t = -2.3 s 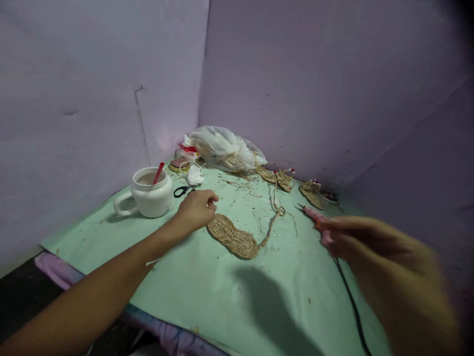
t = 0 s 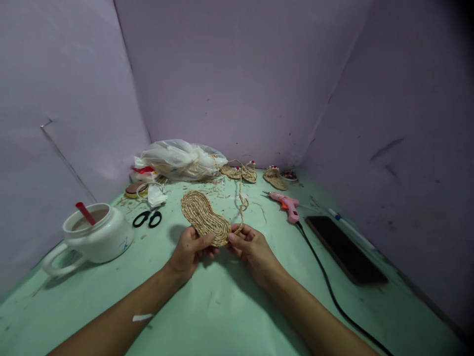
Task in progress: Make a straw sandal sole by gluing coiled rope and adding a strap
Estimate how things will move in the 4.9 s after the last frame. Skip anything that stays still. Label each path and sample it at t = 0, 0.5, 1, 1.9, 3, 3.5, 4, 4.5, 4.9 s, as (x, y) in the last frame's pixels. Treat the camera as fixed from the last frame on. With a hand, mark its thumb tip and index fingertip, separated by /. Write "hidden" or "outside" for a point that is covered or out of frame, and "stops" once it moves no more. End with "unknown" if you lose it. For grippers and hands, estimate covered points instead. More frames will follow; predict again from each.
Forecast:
coiled straw rope sole: (205, 219) (204, 218) (195, 216) (203, 218) stops
pink hot glue gun: (287, 204) (286, 203) (284, 208) (279, 224) (273, 228) (271, 229) (269, 231) (268, 233) (267, 235)
right hand: (226, 235)/(229, 231) (290, 201)/(294, 207) unknown

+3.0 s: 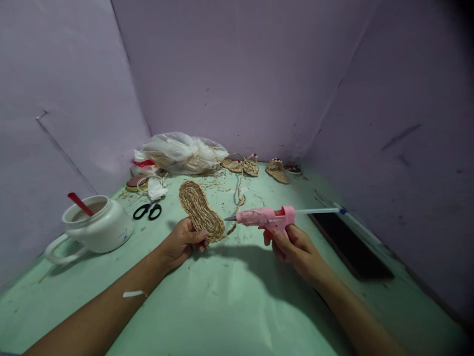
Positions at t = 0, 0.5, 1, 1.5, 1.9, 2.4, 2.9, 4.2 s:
coiled straw rope sole: (201, 211) (200, 210) (199, 210) (200, 210) (201, 210) (197, 211) (201, 218) (208, 238)
pink hot glue gun: (270, 221) (269, 222) (267, 224) (265, 226) (265, 228) (289, 194) (285, 199) (285, 199)
left hand: (213, 234)/(211, 232) (213, 233)/(210, 232) (211, 231)/(210, 229) (212, 231)/(209, 228) (213, 233)/(210, 230) (207, 232)/(203, 228) (209, 237)/(207, 234) (212, 253)/(216, 248)
right hand: (274, 230)/(269, 244) (273, 232)/(269, 246) (271, 234)/(267, 247) (268, 237)/(269, 248) (268, 240)/(267, 251) (280, 195)/(282, 199) (228, 239)/(221, 234) (228, 253)/(227, 254)

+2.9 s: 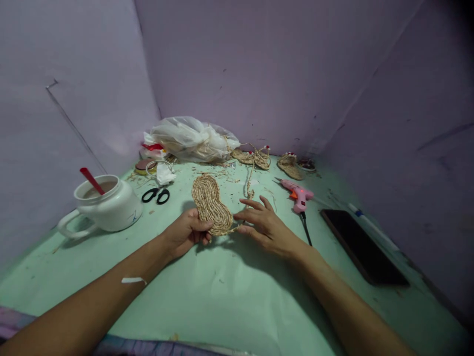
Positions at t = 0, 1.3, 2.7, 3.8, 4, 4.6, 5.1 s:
coiled straw rope sole: (211, 206) (215, 226) (220, 227) (223, 227) (223, 227) (225, 226) (220, 229)
left hand: (218, 225)/(216, 222) (219, 241)/(223, 237) (215, 241)/(225, 239) (222, 259)/(226, 250) (219, 258)/(228, 251) (224, 248)/(229, 252) (207, 241)/(205, 243)
right hand: (238, 229)/(230, 223) (235, 242)/(234, 243) (232, 237)/(232, 239) (230, 239)/(234, 241) (231, 239)/(232, 241) (230, 237)/(229, 237) (224, 247)/(223, 246)

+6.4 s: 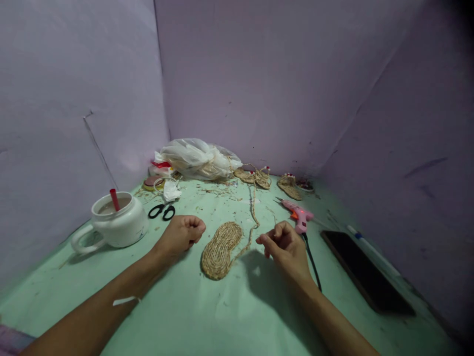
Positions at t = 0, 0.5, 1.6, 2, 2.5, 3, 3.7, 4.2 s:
coiled straw rope sole: (221, 249) (221, 249) (221, 249) (221, 249) (236, 247) (234, 255) (235, 252) (222, 226)
left hand: (208, 230)/(202, 234) (209, 224)/(192, 238) (207, 218)/(201, 233) (218, 234)/(205, 244) (235, 250)/(223, 242) (231, 241)/(229, 241) (236, 250)/(233, 248) (221, 224)/(216, 225)
right hand: (261, 234)/(276, 239) (261, 232)/(258, 235) (270, 233)/(270, 245) (271, 226)/(270, 250) (260, 231)/(262, 220) (248, 239)/(252, 226) (254, 234)/(256, 222) (260, 231)/(262, 226)

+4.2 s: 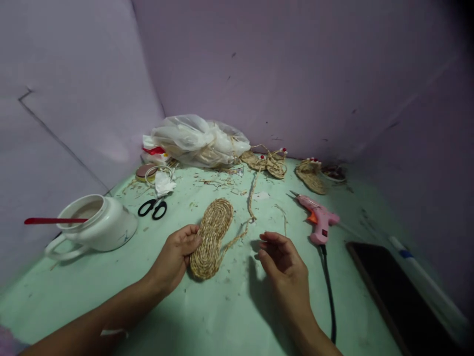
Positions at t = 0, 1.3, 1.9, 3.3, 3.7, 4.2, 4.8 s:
coiled straw rope sole: (211, 237) hidden (214, 245) (201, 237) stops
pink hot glue gun: (319, 216) (319, 216) (319, 216) (288, 249) (282, 263) (276, 265) (275, 265)
right hand: (260, 248)/(265, 236) (255, 258)/(251, 248) (315, 229)/(313, 223) (276, 279)/(268, 268) (268, 295)/(264, 286) (263, 296)/(258, 284) (262, 295)/(259, 288)

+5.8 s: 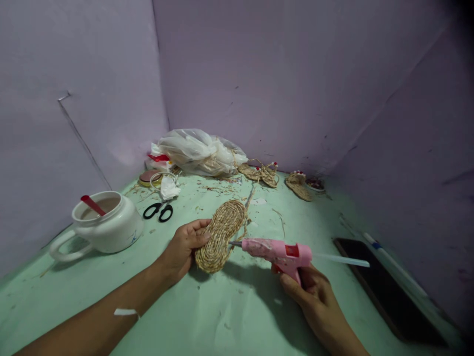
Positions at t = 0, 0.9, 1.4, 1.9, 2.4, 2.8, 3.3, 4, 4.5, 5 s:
coiled straw rope sole: (220, 235) (221, 238) (221, 236) (221, 236) (221, 238) (216, 247) (211, 245) (221, 258) stops
pink hot glue gun: (281, 255) (285, 253) (290, 250) (294, 247) (294, 245) (307, 217) stops
left hand: (217, 236)/(216, 223) (219, 239)/(216, 226) (219, 238)/(216, 225) (219, 237)/(216, 225) (219, 238)/(216, 225) (218, 244)/(215, 233) (210, 242)/(212, 233) (211, 253)/(218, 246) (208, 274)/(215, 269) (214, 278)/(205, 290)
right hand: (278, 273)/(272, 270) (280, 268)/(277, 263) (284, 268)/(282, 266) (287, 264)/(285, 261) (288, 262)/(286, 260) (306, 223)/(301, 232) (255, 228)/(238, 214) (248, 286)/(246, 285) (231, 283)/(234, 286) (228, 277)/(236, 292)

